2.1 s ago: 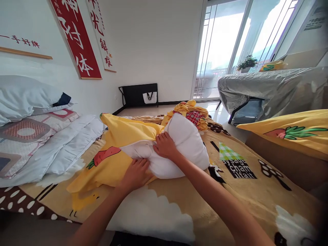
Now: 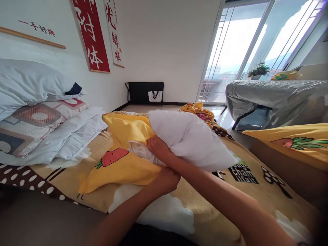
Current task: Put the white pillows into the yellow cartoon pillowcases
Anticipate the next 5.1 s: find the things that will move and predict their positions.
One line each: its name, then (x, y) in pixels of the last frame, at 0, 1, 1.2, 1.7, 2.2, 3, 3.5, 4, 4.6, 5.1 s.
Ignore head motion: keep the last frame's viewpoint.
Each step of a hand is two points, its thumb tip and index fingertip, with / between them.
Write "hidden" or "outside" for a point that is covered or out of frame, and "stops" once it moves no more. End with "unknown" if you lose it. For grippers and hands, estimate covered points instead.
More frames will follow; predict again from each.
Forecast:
white pillow with navy patch: (182, 140) (199, 155) (200, 157) (206, 160) (212, 168) (196, 182) (206, 192) (241, 147) (179, 151) (166, 156)
yellow rabbit and carrot pillowcase: (126, 149) (133, 142) (134, 142) (133, 141) (132, 147) (131, 148) (125, 148) (174, 103) (162, 125) hidden
left hand: (174, 179)/(177, 177) (152, 149)/(152, 146) (153, 158)/(156, 152) (150, 157)/(151, 154) (161, 175)/(162, 176) (162, 181)/(163, 184) (147, 189)/(154, 182) (158, 145)/(159, 139) (147, 157)/(149, 155) unknown
right hand: (153, 142)/(151, 144) (164, 154)/(162, 153) (168, 155)/(165, 153) (171, 159)/(168, 158) (186, 157)/(187, 144) (182, 156)/(178, 132) (190, 151)/(187, 150) (183, 133)/(176, 131) (149, 154)/(149, 149) (184, 145)/(187, 136)

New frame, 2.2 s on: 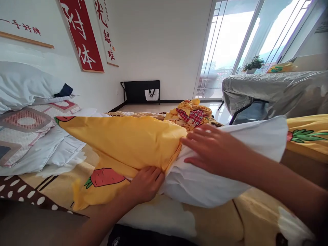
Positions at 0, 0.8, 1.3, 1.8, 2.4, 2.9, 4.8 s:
white pillow with navy patch: (213, 171) (196, 185) (207, 196) (245, 147) (176, 151) (164, 157) (175, 175)
yellow rabbit and carrot pillowcase: (126, 150) (126, 151) (119, 152) (169, 101) (158, 124) hidden (151, 132)
left hand: (159, 178)/(160, 179) (161, 184)/(161, 188) (145, 193)/(152, 186) (156, 145)/(156, 140) (144, 159)/(146, 156) unknown
right hand: (184, 159)/(184, 144) (180, 155)/(175, 131) (188, 151)/(185, 151) (180, 133)/(173, 131) (145, 156)/(146, 150) (182, 144)/(185, 134) (190, 134)/(183, 134)

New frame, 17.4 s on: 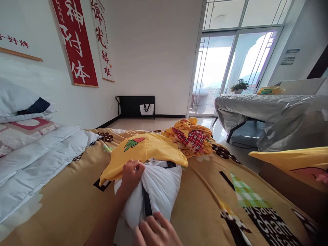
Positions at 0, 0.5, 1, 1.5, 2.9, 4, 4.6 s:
white pillow with navy patch: (150, 193) (150, 191) (150, 194) (151, 192) (149, 189) (149, 189) (150, 221)
yellow rabbit and carrot pillowcase: (142, 151) (142, 151) (143, 151) (143, 151) (147, 148) (144, 149) (137, 161)
left hand: (141, 163)/(137, 173) (142, 164)/(138, 173) (144, 166)/(140, 174) (133, 162)/(138, 167) (122, 158)/(124, 158) (126, 164)/(133, 156) (142, 175)/(146, 175)
right hand: (137, 233)/(133, 234) (135, 210)/(134, 200) (139, 205)/(139, 187) (145, 202)/(138, 185) (149, 206)/(136, 185) (149, 203)/(136, 186) (188, 238)/(163, 208)

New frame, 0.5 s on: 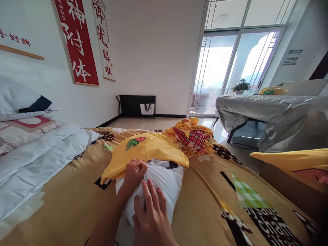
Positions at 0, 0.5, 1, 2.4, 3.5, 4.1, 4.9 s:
white pillow with navy patch: (151, 190) (151, 193) (153, 192) (151, 188) (150, 189) (153, 220) (157, 203)
yellow rabbit and carrot pillowcase: (143, 150) (144, 151) (144, 151) (148, 147) (145, 149) (138, 161) (139, 158)
left hand: (143, 163)/(140, 172) (146, 166)/(142, 173) (135, 161)/(140, 167) (123, 157)/(125, 158) (127, 164)/(134, 155) (144, 174)/(148, 175) (136, 167)/(143, 160)
right hand: (136, 209)/(135, 200) (140, 204)/(140, 187) (146, 201)/(139, 185) (151, 205)/(138, 184) (150, 203)/(137, 185) (191, 238)/(167, 207) (156, 178)/(145, 172)

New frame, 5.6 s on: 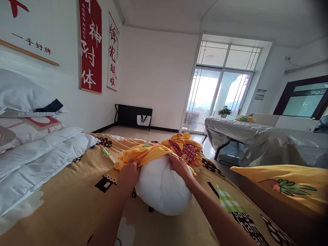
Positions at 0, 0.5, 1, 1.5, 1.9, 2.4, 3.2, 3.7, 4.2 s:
white pillow with navy patch: (163, 186) (171, 181) (168, 183) (152, 181) (156, 181) (153, 188) (154, 205) (162, 208) hidden
yellow rabbit and carrot pillowcase: (146, 154) (146, 153) (144, 154) (143, 149) (143, 151) (139, 157) (142, 163) (138, 167) (138, 166)
left hand: (138, 166)/(138, 166) (146, 168)/(150, 165) (145, 171)/(146, 169) (129, 162)/(129, 163) (137, 164)/(135, 172) (142, 166)/(144, 165) (145, 180)/(147, 177) (143, 179)/(147, 178) (154, 179)/(158, 175)
right hand: (173, 164)/(165, 156) (178, 160)/(173, 154) (173, 162)/(167, 155) (144, 170)/(141, 156) (150, 162)/(149, 163) (139, 172)/(137, 170) (146, 202)/(144, 192) (188, 210)/(199, 192) unknown

